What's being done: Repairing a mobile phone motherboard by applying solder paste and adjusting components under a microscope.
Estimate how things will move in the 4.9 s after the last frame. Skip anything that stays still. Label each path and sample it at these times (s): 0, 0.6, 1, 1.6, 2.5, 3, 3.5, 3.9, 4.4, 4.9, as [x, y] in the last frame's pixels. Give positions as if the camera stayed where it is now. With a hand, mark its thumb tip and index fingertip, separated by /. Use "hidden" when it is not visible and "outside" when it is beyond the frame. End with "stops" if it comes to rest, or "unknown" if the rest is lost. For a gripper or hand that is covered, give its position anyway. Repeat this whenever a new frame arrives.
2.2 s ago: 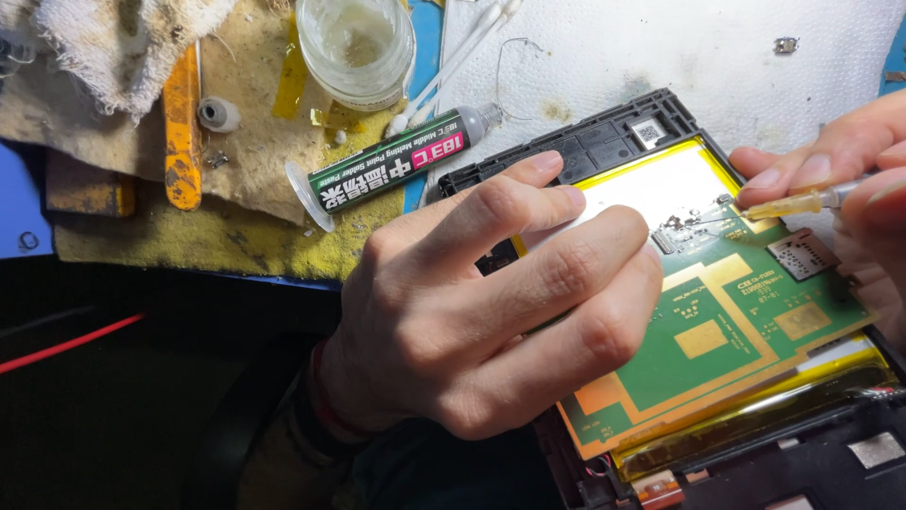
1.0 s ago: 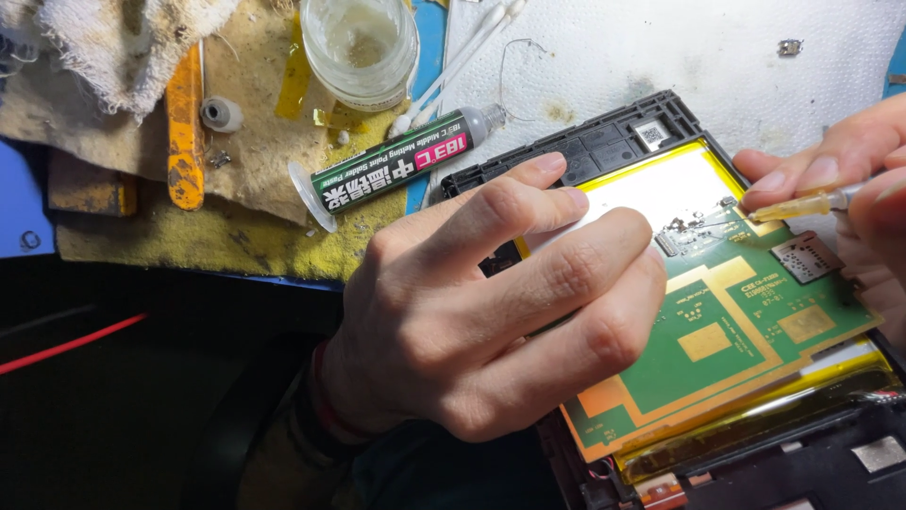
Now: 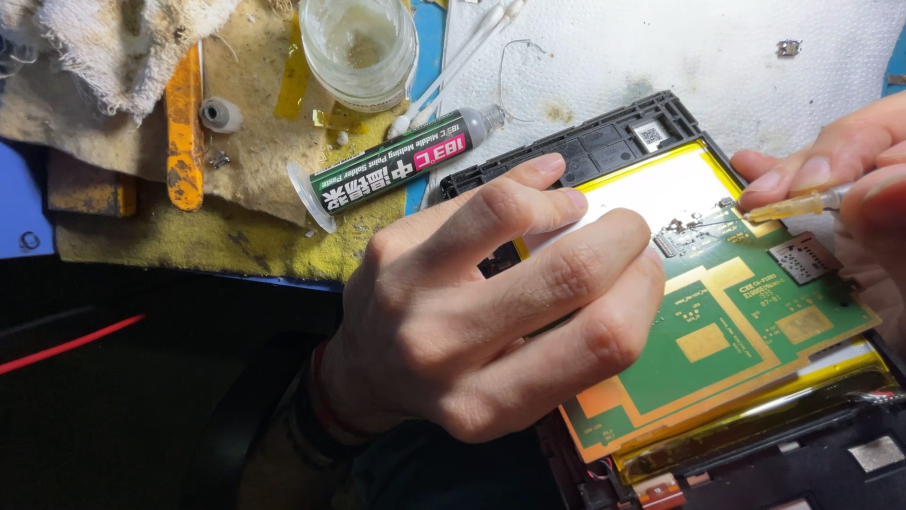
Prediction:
right hand: [880, 176]/[808, 182] [885, 175]/[823, 173] [879, 164]/[813, 182] [891, 175]/[825, 169] [892, 174]/[825, 169] [885, 175]/[821, 170] [897, 167]/[816, 175] [886, 169]/[823, 164] [890, 166]/[827, 169] [892, 170]/[809, 185]

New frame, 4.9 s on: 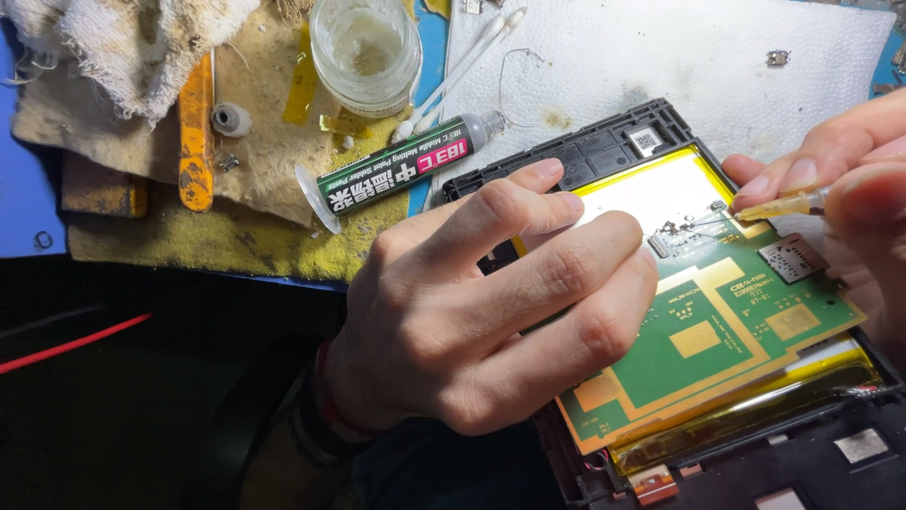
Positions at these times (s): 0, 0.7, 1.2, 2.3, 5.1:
thin flux syringe with yellow tip: [817, 201] [821, 203] [824, 200] [817, 202] [866, 171]
opened black tablet housing with battery: [698, 334] [698, 334] [698, 334] [698, 334] [669, 295]
green circuit board: [704, 326] [704, 327] [705, 326] [704, 327] [688, 284]
left hand: [616, 271]/[638, 273] [621, 268]/[639, 273] [613, 255]/[642, 268] [612, 247]/[640, 267] [638, 273]/[641, 275]
right hand: [879, 174]/[801, 189] [880, 171]/[801, 187] [873, 177]/[810, 173] [870, 165]/[803, 178] unknown

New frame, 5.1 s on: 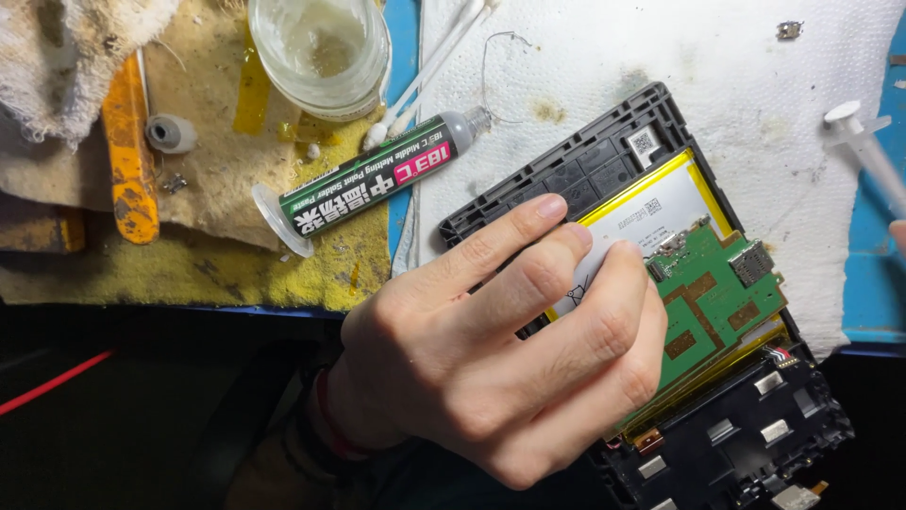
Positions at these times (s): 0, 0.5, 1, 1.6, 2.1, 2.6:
opened black tablet housing with battery: [672, 326] [696, 317] [733, 288] [721, 278] [671, 272] [700, 352]
green circuit board: [694, 315] [715, 311] [711, 284] [711, 286] [652, 278] [620, 309]
left hand: [638, 308]/[639, 299] [669, 318]/[669, 292] [672, 301]/[671, 288] [627, 302]/[630, 299] [627, 346]/[635, 314] [627, 372]/[631, 343]

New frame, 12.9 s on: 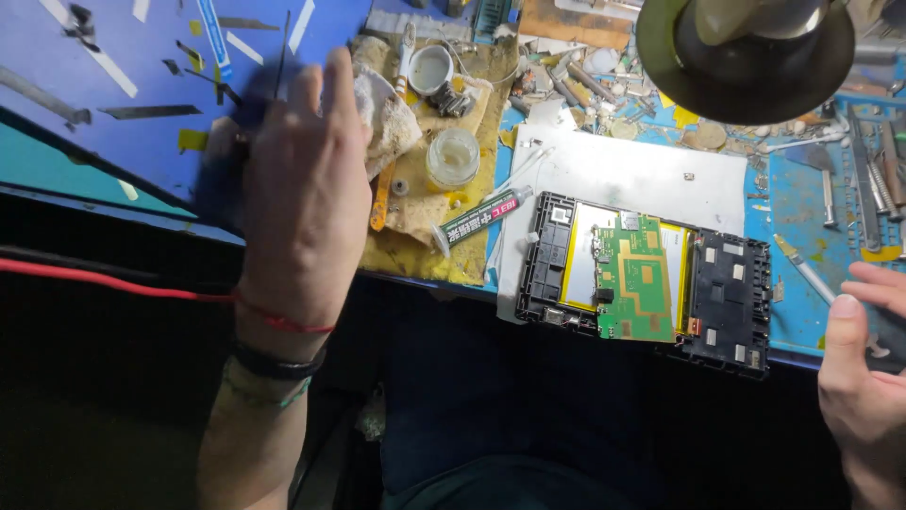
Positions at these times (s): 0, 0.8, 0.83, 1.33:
stained white cloth: [382, 125] [539, 369] [565, 388] [630, 423]
left hand: [326, 136]/[337, 54] [480, 362]/[502, 324] [507, 375]/[534, 341] [622, 422]/[660, 399]
right hand: [847, 297]/[850, 293] outside [874, 433]/[873, 390] [662, 439]/[638, 407]

